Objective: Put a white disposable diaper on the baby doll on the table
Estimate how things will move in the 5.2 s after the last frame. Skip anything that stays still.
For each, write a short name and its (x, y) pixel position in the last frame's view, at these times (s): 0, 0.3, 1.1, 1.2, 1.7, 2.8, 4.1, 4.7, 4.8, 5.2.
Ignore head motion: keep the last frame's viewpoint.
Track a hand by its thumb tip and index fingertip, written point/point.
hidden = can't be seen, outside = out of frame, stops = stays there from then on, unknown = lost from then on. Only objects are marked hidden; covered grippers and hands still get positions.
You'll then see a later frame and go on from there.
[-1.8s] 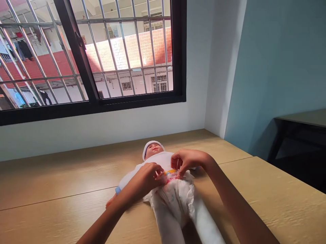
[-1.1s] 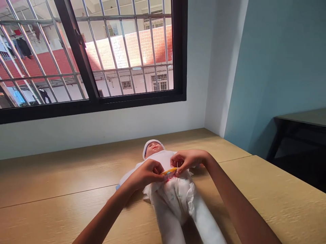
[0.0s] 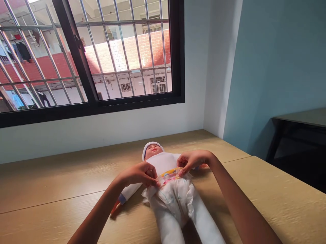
white disposable diaper: (173, 192) (172, 191) (166, 194) (166, 194) (166, 195) (167, 198) stops
left hand: (162, 187)/(156, 181) (163, 184)/(156, 179) (159, 175)/(153, 177) (160, 175)/(155, 175) (163, 175)/(158, 177) (174, 171)/(171, 173) (175, 172)/(171, 173) (175, 172)/(173, 173) stops
right hand: (179, 178)/(182, 174) (178, 175)/(181, 172) (171, 176)/(169, 170) (169, 174)/(167, 168) (173, 172)/(167, 169) (173, 168)/(172, 165) (174, 172)/(171, 166) stops

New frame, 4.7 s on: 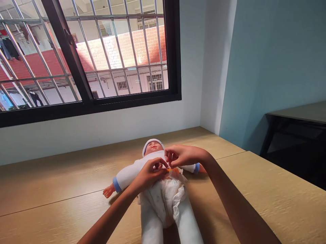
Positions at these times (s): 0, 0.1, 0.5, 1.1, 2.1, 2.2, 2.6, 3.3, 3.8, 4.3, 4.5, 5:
left hand: (171, 170)/(170, 171) (171, 169)/(170, 171) (172, 171)/(170, 172) (172, 172)/(169, 175) (171, 171)/(172, 173) (170, 171)/(172, 174) (171, 172)/(170, 175) (171, 174)/(172, 176) (172, 174)/(172, 177) stops
right hand: (171, 169)/(169, 164) (170, 169)/(169, 164) (169, 169)/(169, 165) (173, 170)/(169, 164) (175, 170)/(172, 163) (173, 170)/(171, 164) (173, 172)/(171, 163) (174, 174)/(170, 165) (174, 173)/(172, 165) (173, 173)/(173, 164) (176, 170)/(173, 163) (170, 175)/(171, 165)

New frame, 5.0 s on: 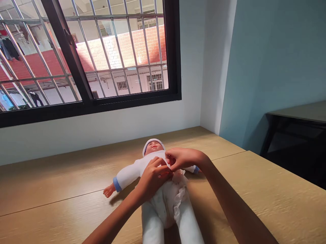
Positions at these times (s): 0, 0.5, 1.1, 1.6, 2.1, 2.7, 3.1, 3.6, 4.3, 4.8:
left hand: (172, 174)/(172, 178) (172, 175)/(173, 179) (171, 167)/(167, 171) (172, 172)/(168, 173) (173, 172)/(168, 173) (173, 171)/(169, 174) (173, 172)/(170, 172) (173, 172)/(169, 171) (169, 166)/(168, 171) (169, 165)/(167, 168)
right hand: (170, 175)/(171, 164) (172, 173)/(173, 163) (170, 174)/(169, 164) (172, 165)/(170, 161) (170, 168)/(168, 162) (168, 172)/(161, 164) (169, 171)/(161, 165) (168, 172)/(161, 167) (165, 172)/(162, 163) (165, 169)/(162, 163)

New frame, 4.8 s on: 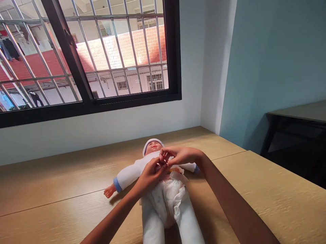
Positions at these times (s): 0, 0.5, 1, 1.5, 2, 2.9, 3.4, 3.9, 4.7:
left hand: (169, 165)/(167, 168) (170, 166)/(170, 167) (170, 166)/(171, 166) (174, 171)/(170, 175) (173, 170)/(170, 173) (173, 170)/(173, 168) (174, 172)/(175, 169) (173, 170)/(170, 174) (173, 169)/(169, 174)
right hand: (166, 169)/(163, 162) (165, 167)/(163, 162) (161, 165)/(161, 162) (162, 169)/(160, 161) (169, 168)/(163, 160) (164, 164)/(162, 160) (162, 165)/(163, 163) (161, 157)/(163, 159) (160, 159)/(161, 160)

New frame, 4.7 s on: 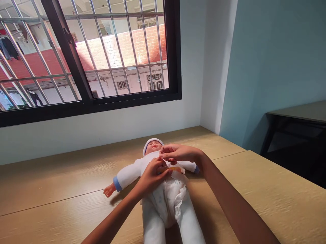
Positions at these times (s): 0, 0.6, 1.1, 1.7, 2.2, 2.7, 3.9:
right hand: (161, 158)/(162, 160) (162, 158)/(164, 160) (162, 158)/(165, 160) (166, 162)/(165, 155) (170, 163)/(165, 157) (168, 165)/(164, 158) (165, 167)/(160, 159)

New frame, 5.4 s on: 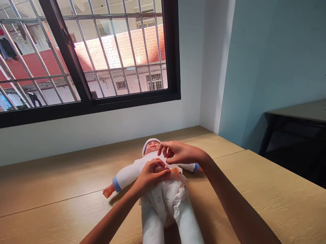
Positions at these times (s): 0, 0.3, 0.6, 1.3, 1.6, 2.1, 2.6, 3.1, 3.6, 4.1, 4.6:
left hand: (173, 170)/(166, 175) (174, 171)/(169, 175) (172, 171)/(168, 175) (171, 170)/(166, 166) (168, 170)/(165, 160) (168, 170)/(168, 162) (168, 172)/(167, 169) (168, 173)/(163, 167) (168, 170)/(164, 172) (168, 170)/(166, 174) (169, 176)/(172, 174)
right hand: (164, 166)/(160, 157) (166, 163)/(160, 157) (170, 158)/(162, 156) (172, 174)/(171, 170) (172, 172)/(172, 170) (171, 163)/(171, 160) (166, 166)/(169, 160) (174, 176)/(171, 165) (173, 177)/(170, 167) (174, 173)/(170, 163) (178, 178)/(170, 169)

